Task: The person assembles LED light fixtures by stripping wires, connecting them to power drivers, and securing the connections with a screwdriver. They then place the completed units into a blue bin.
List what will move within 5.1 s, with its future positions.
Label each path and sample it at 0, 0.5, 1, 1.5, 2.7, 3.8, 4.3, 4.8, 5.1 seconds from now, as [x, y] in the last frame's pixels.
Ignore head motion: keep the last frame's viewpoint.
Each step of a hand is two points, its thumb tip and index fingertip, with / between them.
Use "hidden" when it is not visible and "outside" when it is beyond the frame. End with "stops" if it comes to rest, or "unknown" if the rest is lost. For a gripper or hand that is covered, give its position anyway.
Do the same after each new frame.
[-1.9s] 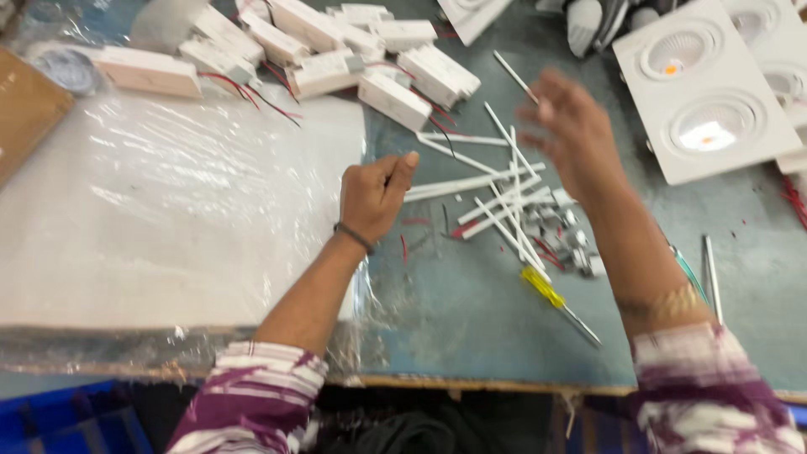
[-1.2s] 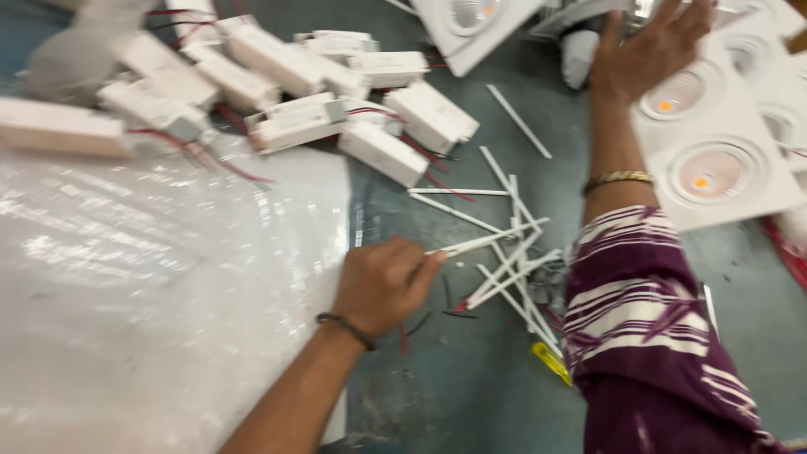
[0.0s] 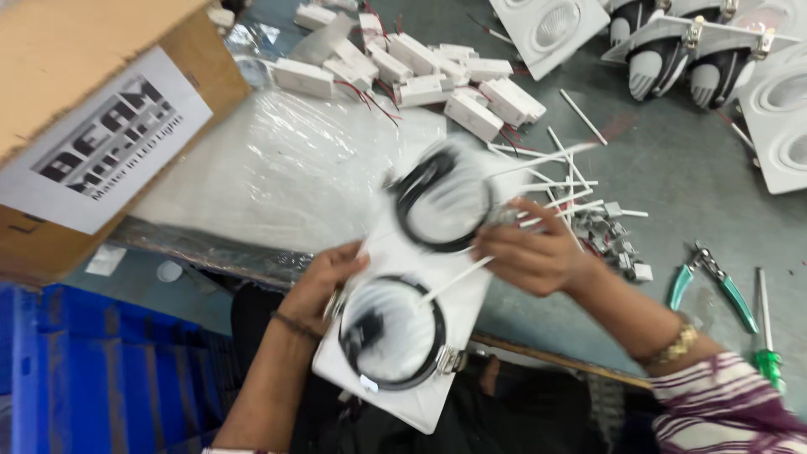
white twin-spotlight LED fixture: [416, 277] [352, 220] [347, 228] [346, 229] [359, 234] stops
teal-handled wire stripper: [706, 277] [706, 277] [706, 277] [706, 277] [542, 298] [506, 303] [536, 287] [574, 297] [590, 313]
left hand: [368, 255]/[388, 246] [322, 202]/[320, 192] [450, 280]/[458, 270] [452, 282]/[457, 274] [479, 253]/[477, 250] [484, 270]/[483, 274] [483, 275]/[481, 277] [435, 134]/[426, 127] [465, 150]/[453, 156]
right hand: [484, 255]/[482, 257] [457, 255]/[445, 237] [468, 295]/[462, 280] [585, 284]/[589, 268] [544, 360]/[531, 289] [521, 364]/[493, 296] [543, 347]/[520, 279] [565, 358]/[551, 280] [573, 368]/[556, 292]

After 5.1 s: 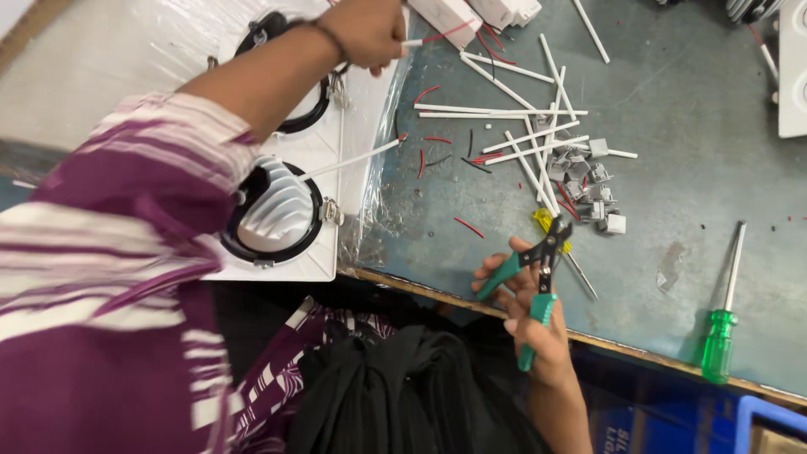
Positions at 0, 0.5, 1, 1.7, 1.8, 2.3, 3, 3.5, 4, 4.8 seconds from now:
white twin-spotlight LED fixture: [290, 151] [275, 169] stops
teal-handled wire stripper: [536, 275] [491, 224] [504, 199] [471, 214] [470, 215] [466, 216] [467, 218] [482, 222] [517, 248] [438, 255]
left hand: [424, 53]/[409, 61] [433, 137]/[445, 118] [456, 135]/[459, 129] [445, 167]/[449, 170] [444, 169]/[448, 171] [450, 169]/[451, 169] [446, 173]/[443, 181] [450, 176]/[446, 177] [407, 211]/[402, 204] [408, 205]/[421, 194]
right hand: [513, 327]/[513, 240] [475, 273]/[464, 187] [501, 253]/[487, 168] [479, 269]/[462, 182] [484, 272]/[464, 183] [482, 274]/[458, 195] [485, 282]/[457, 193] [496, 279]/[472, 193] [523, 299]/[505, 216] [434, 311]/[432, 223]

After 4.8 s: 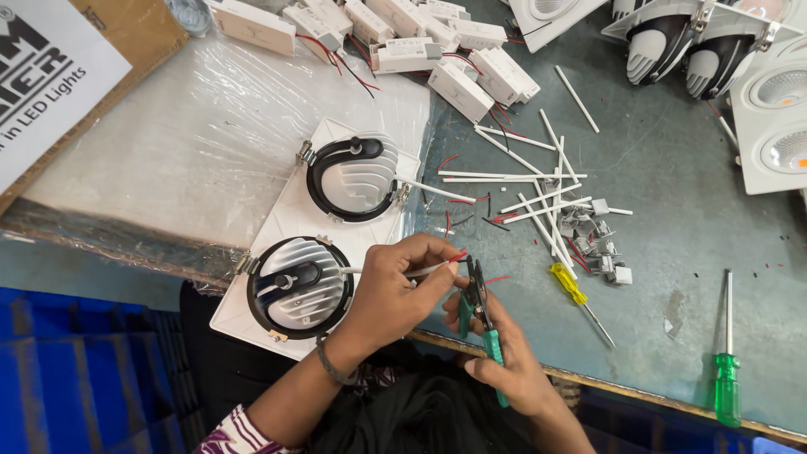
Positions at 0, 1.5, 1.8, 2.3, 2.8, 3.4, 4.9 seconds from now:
teal-handled wire stripper: [480, 315] [478, 308] [542, 310] [488, 305] [489, 299] [501, 308] [494, 296]
left hand: [450, 268]/[459, 258] [451, 259]/[450, 257] [443, 250]/[446, 249] [445, 251]/[446, 241] [452, 255]/[453, 244] [455, 248]/[457, 241] [456, 249]/[463, 236]
right hand: [472, 368]/[461, 281] [468, 355]/[469, 292] [526, 309]/[547, 261] [496, 355]/[474, 278] [493, 346]/[471, 274] [505, 360]/[480, 282] [497, 350]/[474, 272]

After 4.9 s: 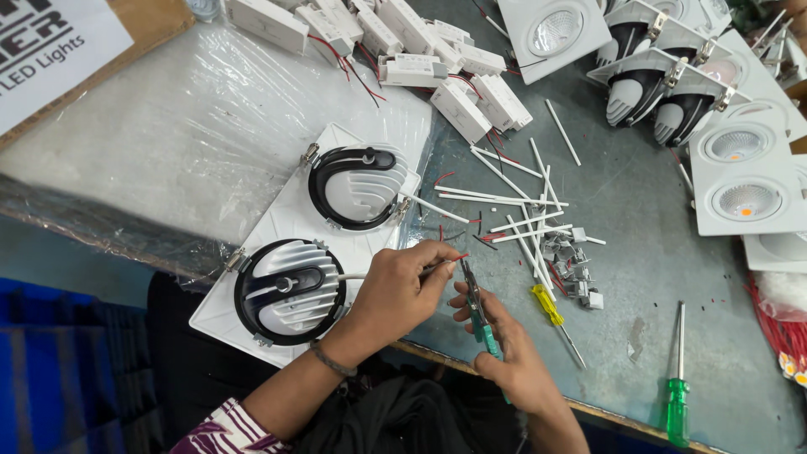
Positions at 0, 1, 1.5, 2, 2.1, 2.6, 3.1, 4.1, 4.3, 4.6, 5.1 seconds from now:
white twin-spotlight LED fixture: [318, 243] [318, 243] [318, 243] [318, 243] [318, 243] [318, 243] [322, 263] [324, 260] stops
teal-handled wire stripper: [479, 313] [485, 320] [472, 318] [637, 308] [604, 306] [552, 319] [489, 317] [476, 337] [474, 338] [465, 334] [463, 334]
left hand: [451, 265]/[457, 252] [458, 276]/[458, 272] [451, 275]/[454, 270] [447, 270]/[450, 262] [469, 280]/[466, 251] [431, 224]/[438, 221] [459, 264]/[465, 252] [448, 284]/[447, 283] [452, 289]/[453, 288] stops
right hand: [479, 365]/[460, 287] [485, 363]/[468, 307] [464, 369]/[459, 310] [609, 340]/[637, 292] [578, 335]/[598, 276] [520, 361]/[538, 286] [480, 357]/[459, 285] [473, 379]/[441, 301] [464, 384]/[445, 302] [451, 377]/[455, 299] [450, 374]/[442, 322]

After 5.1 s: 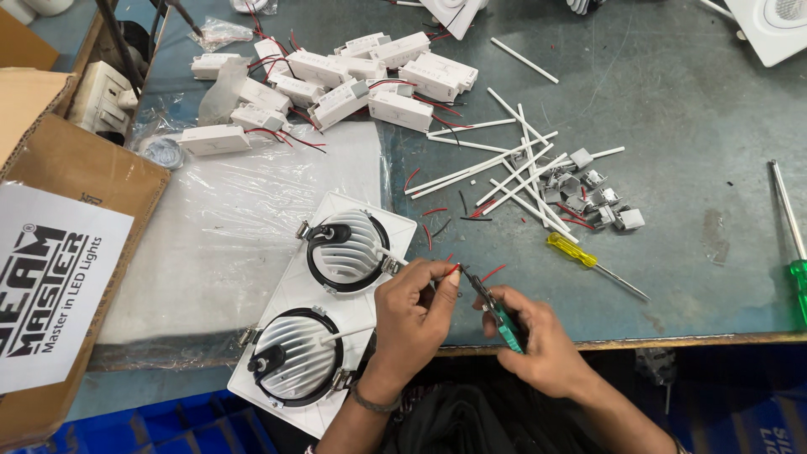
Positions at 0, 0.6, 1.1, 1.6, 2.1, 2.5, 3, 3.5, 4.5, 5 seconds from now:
teal-handled wire stripper: [497, 311] [623, 276] [510, 313] [514, 312] [787, 249] [700, 196] [687, 175] stops
white LED driver with wires: [430, 82] [430, 82] [430, 82] [430, 82] [430, 82] [430, 82] hidden hidden [657, 346] [552, 309]
white LED driver with wires: [449, 71] [449, 71] [449, 71] [449, 71] [449, 71] [449, 71] hidden hidden [631, 304] [524, 282]
left hand: [453, 277]/[452, 274] [443, 260]/[442, 255] [467, 285]/[469, 277] [467, 281]/[470, 275] [437, 276]/[440, 270] [459, 279]/[459, 273] [463, 329]/[463, 324] [484, 346]/[482, 343] [617, 358]/[642, 303] [527, 331]/[534, 280]
right hand: [504, 353]/[479, 306] [623, 300]/[613, 229] [531, 358]/[500, 286] [531, 354]/[504, 303] [741, 256]/[768, 207] [678, 228]/[700, 160] [569, 124]/[581, 87] unknown

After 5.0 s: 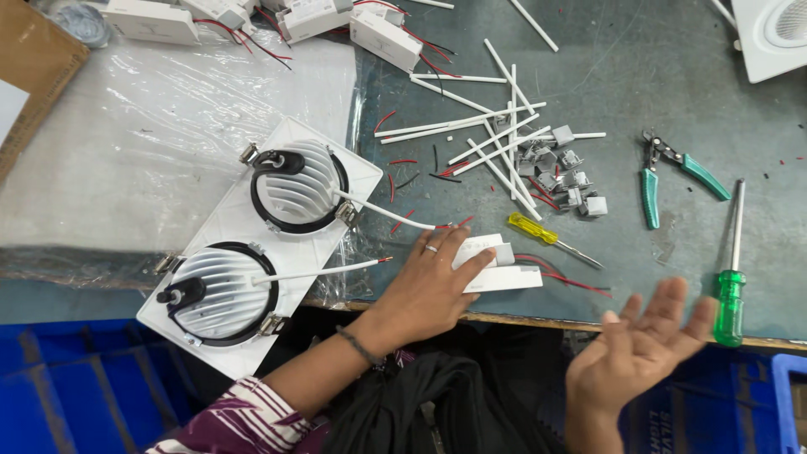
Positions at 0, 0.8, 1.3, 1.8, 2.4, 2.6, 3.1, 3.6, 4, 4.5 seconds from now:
white LED driver with wires: [502, 279] [473, 273] [496, 284] stops
left hand: [471, 299]/[489, 250] [412, 311]/[430, 261] [209, 157]/[306, 78] [149, 175]/[239, 73] [197, 197]/[302, 112] [202, 195]/[305, 113] [204, 194]/[311, 117] [207, 188]/[314, 117] [219, 190]/[323, 117] [229, 181]/[339, 117]
right hand: [604, 317]/[691, 299] [499, 294]/[503, 290] [371, 283]/[393, 240] [328, 294]/[345, 248] [378, 274]/[377, 237] [373, 289]/[378, 238] [370, 298]/[375, 243] [375, 290]/[379, 244] [385, 287]/[389, 242] [415, 259]/[414, 232]

